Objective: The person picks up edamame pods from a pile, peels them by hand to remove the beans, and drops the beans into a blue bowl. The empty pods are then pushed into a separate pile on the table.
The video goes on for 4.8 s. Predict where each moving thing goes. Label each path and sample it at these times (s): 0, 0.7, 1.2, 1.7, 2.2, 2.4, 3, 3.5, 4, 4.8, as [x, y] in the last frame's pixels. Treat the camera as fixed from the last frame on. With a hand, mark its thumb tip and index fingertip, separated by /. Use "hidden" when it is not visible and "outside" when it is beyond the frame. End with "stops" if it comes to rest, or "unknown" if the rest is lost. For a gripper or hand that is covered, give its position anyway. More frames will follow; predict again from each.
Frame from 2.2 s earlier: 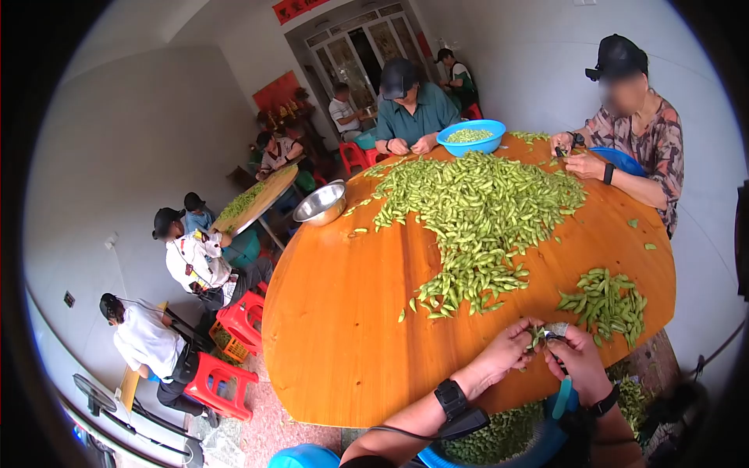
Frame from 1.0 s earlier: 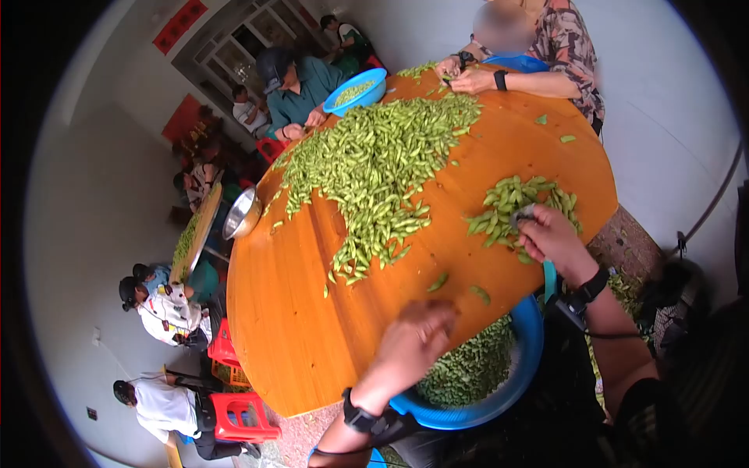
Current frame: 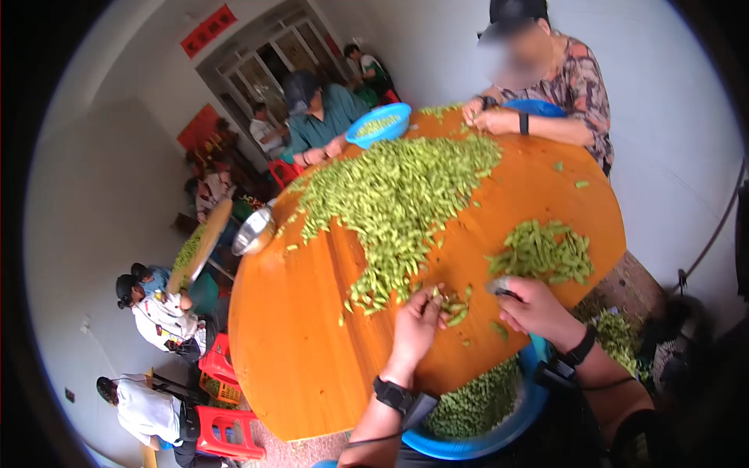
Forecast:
small shelling knife with teal handle: [529, 325] [495, 333] [499, 338] [497, 337] [498, 333] [506, 335] [498, 336] [490, 336] [500, 337] [548, 327]
green edamame pod: [435, 296] [453, 303] [456, 304] [456, 305] [457, 303] [458, 305] [452, 306] [448, 305] [454, 306] [504, 329]
left hand: [441, 298]/[442, 288] [459, 315]/[457, 288] [461, 316]/[461, 291] [459, 320]/[461, 291] [460, 315]/[462, 290] [456, 310]/[464, 290] [444, 297]/[457, 287] [442, 305]/[455, 301] [450, 315]/[463, 311] [466, 322]/[461, 315]
right hand: [503, 298]/[492, 297] [466, 312]/[461, 318] [470, 317]/[466, 323] [468, 317]/[464, 324] [469, 312]/[466, 317] [474, 310]/[471, 318] [465, 310]/[461, 314] [461, 310]/[452, 307] [471, 307]/[464, 311] [525, 302]/[515, 299]

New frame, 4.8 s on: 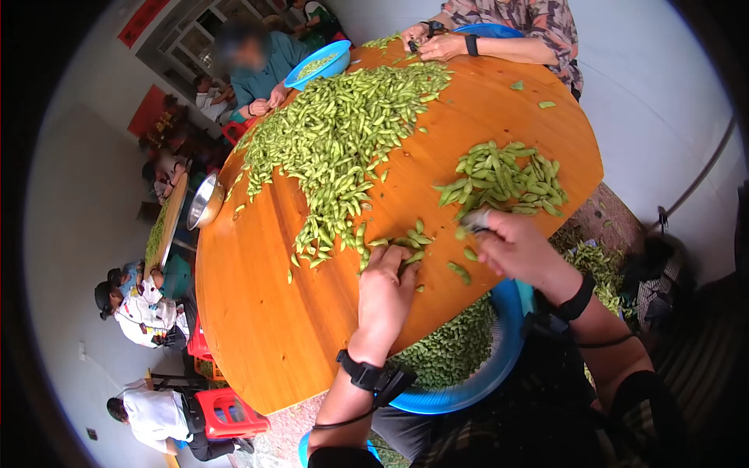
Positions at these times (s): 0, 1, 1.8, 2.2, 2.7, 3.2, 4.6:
small shelling knife with teal handle: [515, 269] [461, 305] [469, 301] [462, 304] [455, 304] [458, 313] [466, 315]
left hand: [416, 267]/[409, 259] [419, 276]/[416, 254] [411, 279]/[416, 250] [406, 263]/[415, 251] [395, 256]/[411, 246] [400, 273]/[412, 249] [414, 290]/[411, 277]
right hand: [483, 239]/[471, 237] [425, 276]/[417, 282] [427, 270]/[417, 274] [421, 273]/[412, 271] [411, 269]/[401, 267] [414, 278]/[401, 267] [429, 288]/[432, 287]

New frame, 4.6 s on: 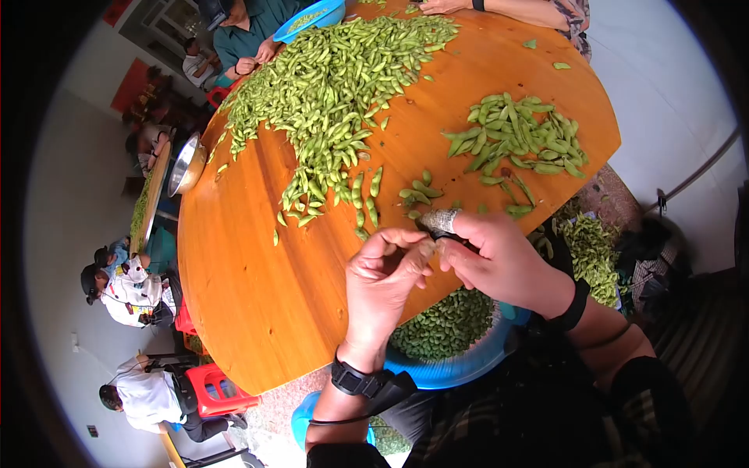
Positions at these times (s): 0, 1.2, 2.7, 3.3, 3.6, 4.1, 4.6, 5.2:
small shelling knife with teal handle: [489, 281] [506, 296] [500, 301] [505, 323] [556, 257] [566, 247] [530, 312] [515, 319]
green edamame pod: [428, 247] [438, 255] [410, 248] [435, 269] hidden hidden hidden hidden
green edamame pod: hidden hidden hidden hidden [401, 277] [435, 282] [469, 287] hidden
left hand: [427, 249]/[423, 234] [438, 267]/[434, 242] [403, 261]/[419, 249] [421, 280]/[431, 278] [436, 329]/[444, 316] [439, 251]/[434, 241] [464, 291]/[458, 283] [437, 338]/[440, 323]
right hand: [446, 247]/[449, 246] [463, 267]/[451, 268] [458, 261]/[444, 252] [467, 275]/[450, 282] [527, 198]/[513, 190] [535, 207]/[531, 196] [483, 290]/[498, 294] [487, 316]/[492, 307]

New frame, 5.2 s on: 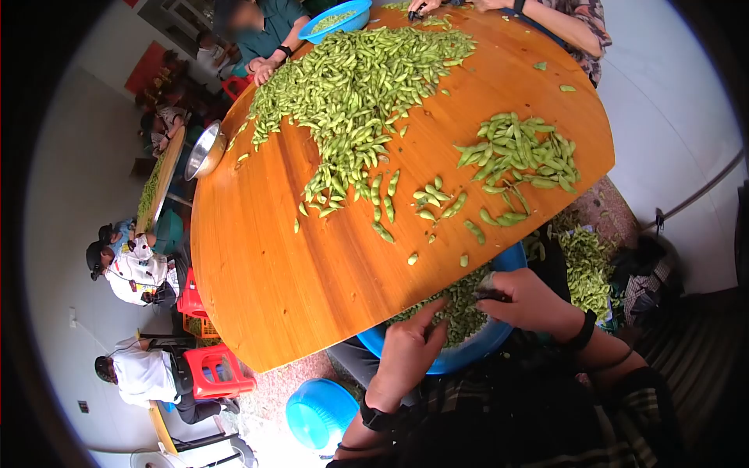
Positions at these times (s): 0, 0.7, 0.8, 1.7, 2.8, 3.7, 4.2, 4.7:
small shelling knife with teal handle: [506, 309] [498, 274] [496, 261] [501, 283] [535, 227] [546, 221] [502, 259] [501, 284]
green edamame pod: hidden hidden [426, 210] [445, 245] hidden hidden hidden hidden
green edamame pod: hidden hidden hidden hidden hidden hidden [446, 218] [450, 241]
left hand: [438, 321]/[441, 308] [423, 234]/[426, 225] [424, 221]/[429, 209] [442, 259]/[440, 249] [429, 296]/[432, 287] [418, 200]/[421, 192] [447, 236]/[445, 205] [446, 257]/[447, 237]
right hand: [482, 304]/[486, 298] [465, 249]/[471, 245] [468, 231]/[470, 225] [463, 259]/[462, 268] [513, 189]/[512, 189] [521, 183]/[519, 176] [470, 231]/[462, 238] [466, 258]/[470, 271]

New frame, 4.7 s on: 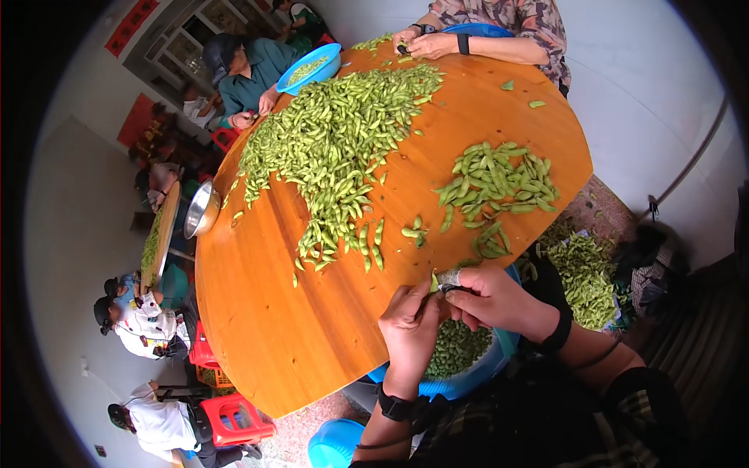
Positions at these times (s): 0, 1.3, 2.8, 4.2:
small shelling knife with teal handle: [487, 316] [476, 335] [489, 297] [480, 315]
green edamame pod: [434, 283] [428, 311] hidden hidden
green edamame pod: hidden hidden [438, 268] [424, 295]
left hand: [434, 297]/[432, 279] [422, 308]/[431, 289] [438, 283]/[432, 269] [415, 291]/[429, 280]
right hand: [451, 298]/[457, 309] [445, 317]/[435, 309] [455, 279]/[458, 293] [439, 296]/[442, 301]

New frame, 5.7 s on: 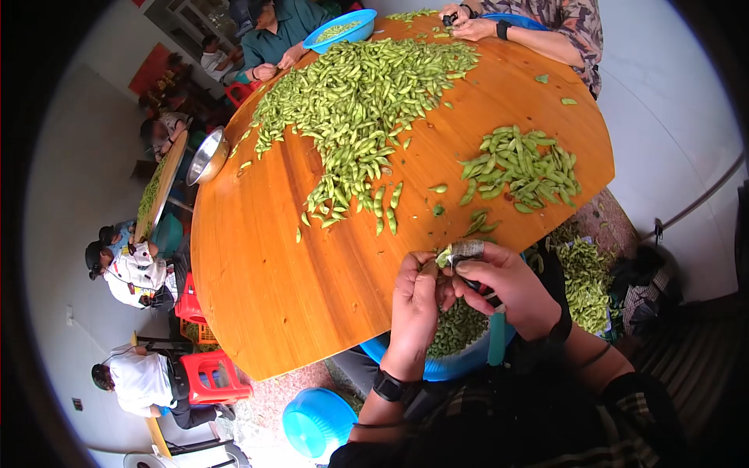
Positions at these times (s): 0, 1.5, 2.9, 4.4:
small shelling knife with teal handle: [493, 303] [497, 254] [537, 226] [499, 259]
green edamame pod: [444, 257] [461, 215] hidden hidden
green edamame pod: [439, 188] [439, 188] [439, 188] [452, 226]
left hand: [435, 262]/[437, 262] [369, 261]/[403, 248] [446, 222]/[446, 212] [452, 234]/[451, 217]
right hand: [463, 262]/[453, 272] [465, 224]/[471, 229] [516, 194]/[508, 191] [467, 236]/[459, 239]

